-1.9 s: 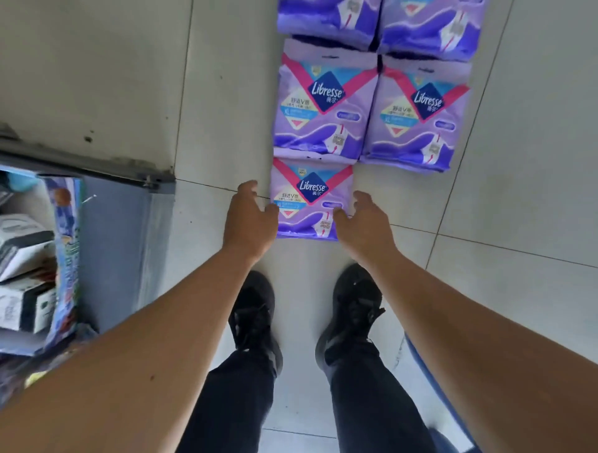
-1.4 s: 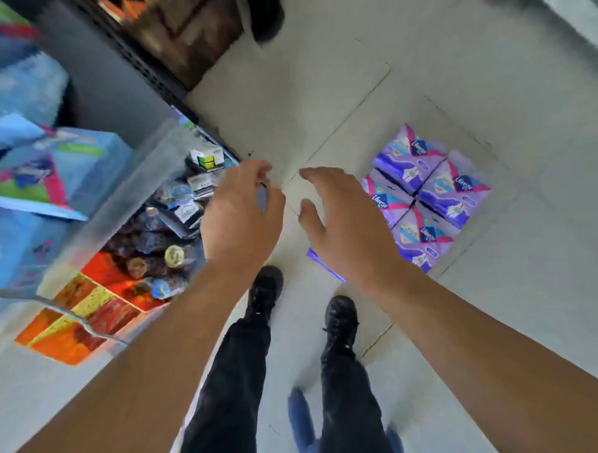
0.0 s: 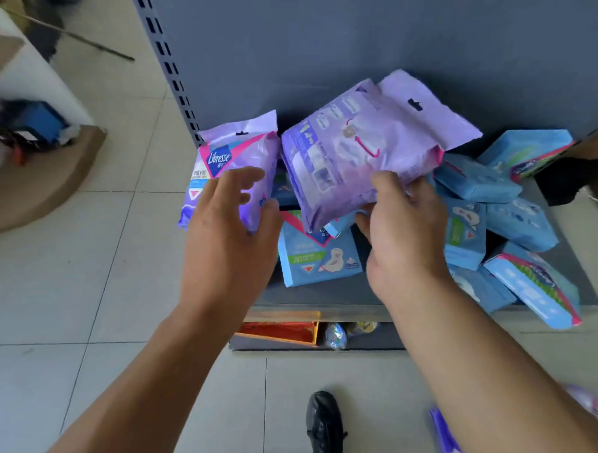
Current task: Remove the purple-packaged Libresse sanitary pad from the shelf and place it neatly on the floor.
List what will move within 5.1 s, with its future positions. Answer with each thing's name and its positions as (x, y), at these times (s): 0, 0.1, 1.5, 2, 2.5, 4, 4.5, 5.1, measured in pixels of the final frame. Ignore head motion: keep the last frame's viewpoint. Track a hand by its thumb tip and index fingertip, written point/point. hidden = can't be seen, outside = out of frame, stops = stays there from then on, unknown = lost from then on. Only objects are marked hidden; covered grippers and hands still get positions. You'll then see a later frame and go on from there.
purple Libresse pad pack: (369, 149) (383, 175) outside (496, 444) (472, 443) stops
purple Libresse pad pack: (231, 168) (231, 168) hidden hidden hidden (228, 177) (217, 172) (311, 266)
left hand: (274, 197)/(266, 173) (279, 178)/(270, 159) outside (479, 423)/(474, 412) (526, 425)/(521, 416) (191, 213)/(172, 197) (191, 185)/(196, 203) (274, 269)/(282, 247)
right hand: (376, 176)/(373, 175) (397, 206)/(399, 196) outside outside outside (239, 204)/(272, 177) (239, 198)/(252, 169) (333, 293)/(348, 278)

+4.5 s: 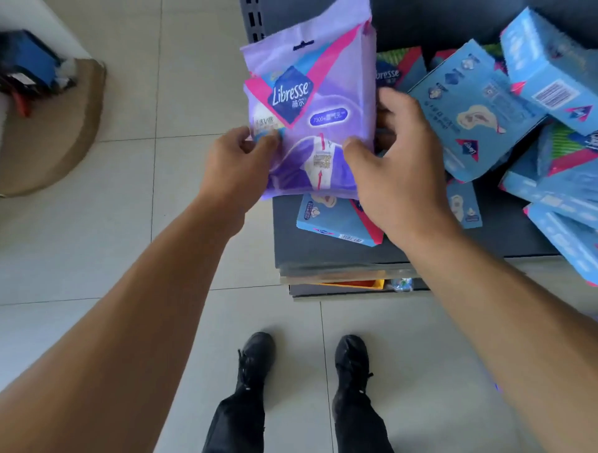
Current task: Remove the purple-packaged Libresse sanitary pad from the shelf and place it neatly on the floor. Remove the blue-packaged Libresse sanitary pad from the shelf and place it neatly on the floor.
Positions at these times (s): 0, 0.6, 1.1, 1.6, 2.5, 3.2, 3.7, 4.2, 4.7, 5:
purple Libresse pad pack: (311, 105) (486, 226) outside outside (543, 418) (533, 418) stops
pair of blue Libresse pad packs, green-striped front: (568, 166) (568, 166) (568, 166) (568, 166) (568, 166) (568, 166) (568, 166) (568, 166) outside outside
left hand: (275, 126)/(273, 150) (471, 245)/(448, 207) outside outside (571, 398)/(566, 391) outside outside (528, 232)/(525, 185) (579, 218)/(567, 163) outside
right hand: (352, 140)/(366, 96) (542, 268)/(557, 247) outside outside (547, 439)/(551, 447) outside outside (586, 231)/outside outside outside

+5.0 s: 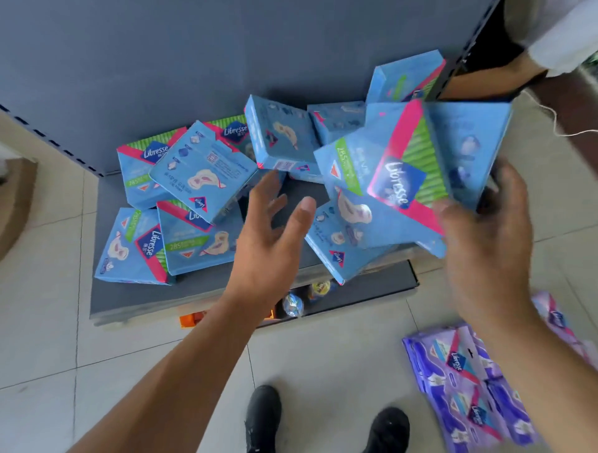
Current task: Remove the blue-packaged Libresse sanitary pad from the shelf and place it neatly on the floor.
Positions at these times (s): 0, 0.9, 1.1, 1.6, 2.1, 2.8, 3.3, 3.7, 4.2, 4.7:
pair of blue Libresse pad packs, green-striped front: (397, 177) outside outside outside outside outside outside outside outside outside
left hand: (316, 193)/(289, 169) outside outside outside outside outside outside outside outside outside
right hand: (435, 203)/(465, 149) outside outside outside outside outside outside outside outside outside

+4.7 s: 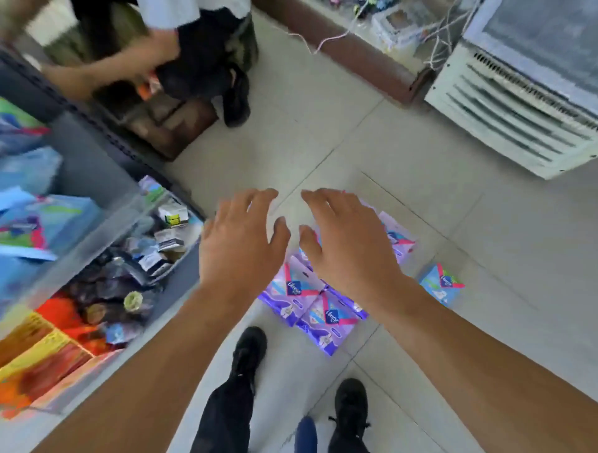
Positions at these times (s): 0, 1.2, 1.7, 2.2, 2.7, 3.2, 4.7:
pair of blue Libresse pad packs, diagram-printed back: hidden outside outside outside (162, 204) (360, 274) (419, 308)
left hand: (278, 219)/(270, 195) outside outside outside (109, 195)/(114, 163) (336, 255)/(330, 247) (427, 314)/(410, 292)
right hand: (305, 226)/(306, 202) outside outside outside (182, 183)/(187, 167) (380, 277)/(385, 272) (436, 277)/(440, 286)

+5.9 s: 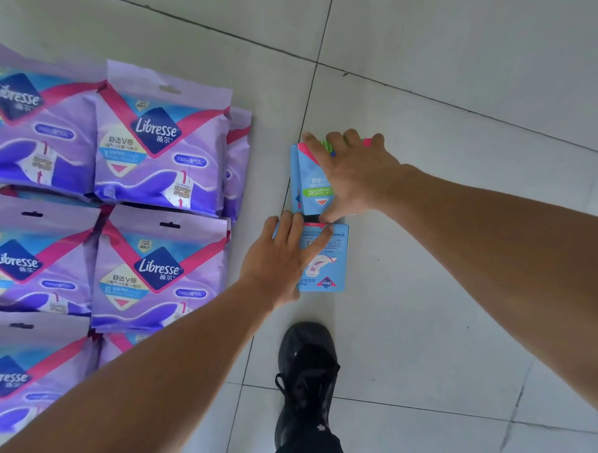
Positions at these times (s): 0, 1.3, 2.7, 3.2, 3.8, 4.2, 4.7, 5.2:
pair of blue Libresse pad packs, green-striped front: (329, 177) (386, 185) (366, 194) (365, 186) (360, 211) stops
pair of blue Libresse pad packs, diagram-printed back: (315, 256) (299, 180) (295, 183) (291, 178) (296, 174) stops
left hand: (302, 276)/(328, 220) (279, 205)/(318, 135) (303, 185)/(256, 131) (302, 180)/(253, 121) unknown
right hand: (327, 218)/(311, 133) (377, 226)/(384, 151) (359, 180)/(378, 175) (388, 162)/(423, 159) unknown

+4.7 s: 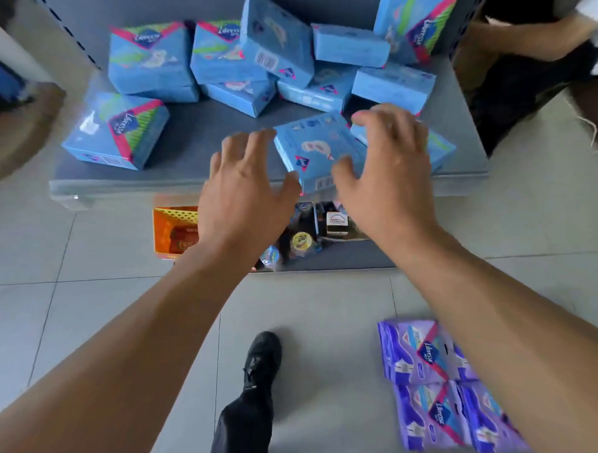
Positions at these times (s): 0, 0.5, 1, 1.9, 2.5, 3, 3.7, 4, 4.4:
blue Libresse pad pack: (318, 151) (320, 143) (337, 102) (349, 113) outside hidden hidden hidden hidden
blue Libresse pad pack: (432, 147) (394, 135) (443, 98) (436, 114) outside outside outside outside outside
left hand: (294, 171)/(273, 125) (319, 178)/(325, 139) (305, 109)/(305, 110) (365, 101)/(334, 92) outside outside outside outside outside
right hand: (347, 154)/(360, 120) (414, 164)/(411, 118) (501, 109)/(488, 79) (475, 121)/(473, 110) outside outside outside outside outside

